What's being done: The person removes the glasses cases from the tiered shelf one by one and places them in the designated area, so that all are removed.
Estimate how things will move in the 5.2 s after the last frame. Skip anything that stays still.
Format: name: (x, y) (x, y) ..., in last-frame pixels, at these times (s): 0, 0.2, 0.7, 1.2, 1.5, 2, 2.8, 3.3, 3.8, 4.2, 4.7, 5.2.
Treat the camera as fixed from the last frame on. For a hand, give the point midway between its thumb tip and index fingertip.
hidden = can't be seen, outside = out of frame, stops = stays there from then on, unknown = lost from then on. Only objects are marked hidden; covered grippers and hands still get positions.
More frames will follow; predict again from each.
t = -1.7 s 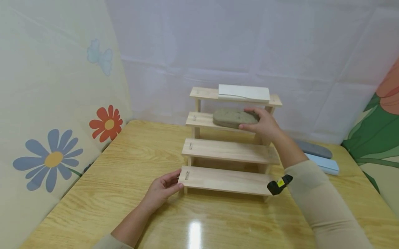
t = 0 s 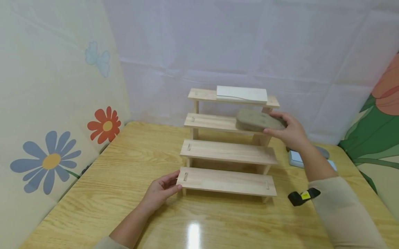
brown oval glasses case: (260, 121) (265, 122) (276, 124) (288, 126) (296, 129) (307, 134) (315, 148) (315, 159) (314, 169) (312, 175) (311, 178) (311, 178)
right hand: (252, 121) (257, 121) (268, 123) (279, 126) (287, 128) (298, 133) (306, 149) (306, 160) (305, 169) (303, 175) stops

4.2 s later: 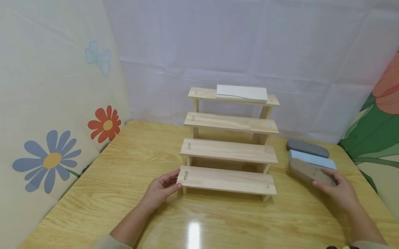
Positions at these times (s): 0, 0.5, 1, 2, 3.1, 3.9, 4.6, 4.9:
right hand: (303, 174) (302, 176) (302, 176) (312, 172) (313, 168) (307, 158) (298, 138) (291, 129)

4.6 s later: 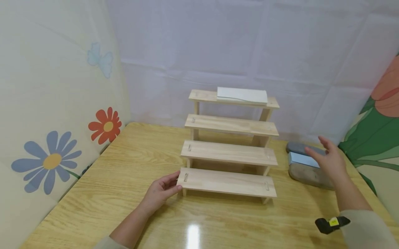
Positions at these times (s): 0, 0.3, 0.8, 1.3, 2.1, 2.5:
right hand: (298, 140) (291, 131) (279, 118) (267, 108) (248, 95) (242, 92)

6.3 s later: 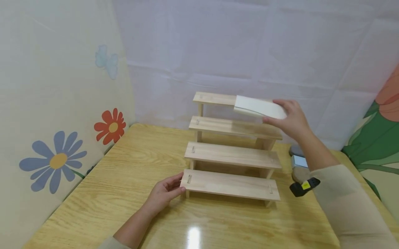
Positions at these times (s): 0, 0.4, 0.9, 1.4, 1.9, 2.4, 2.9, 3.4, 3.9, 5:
white rectangular glasses case: hidden (268, 112) (281, 119) (291, 124) (301, 129) (309, 136) (316, 145) (320, 156) (322, 169) (320, 190)

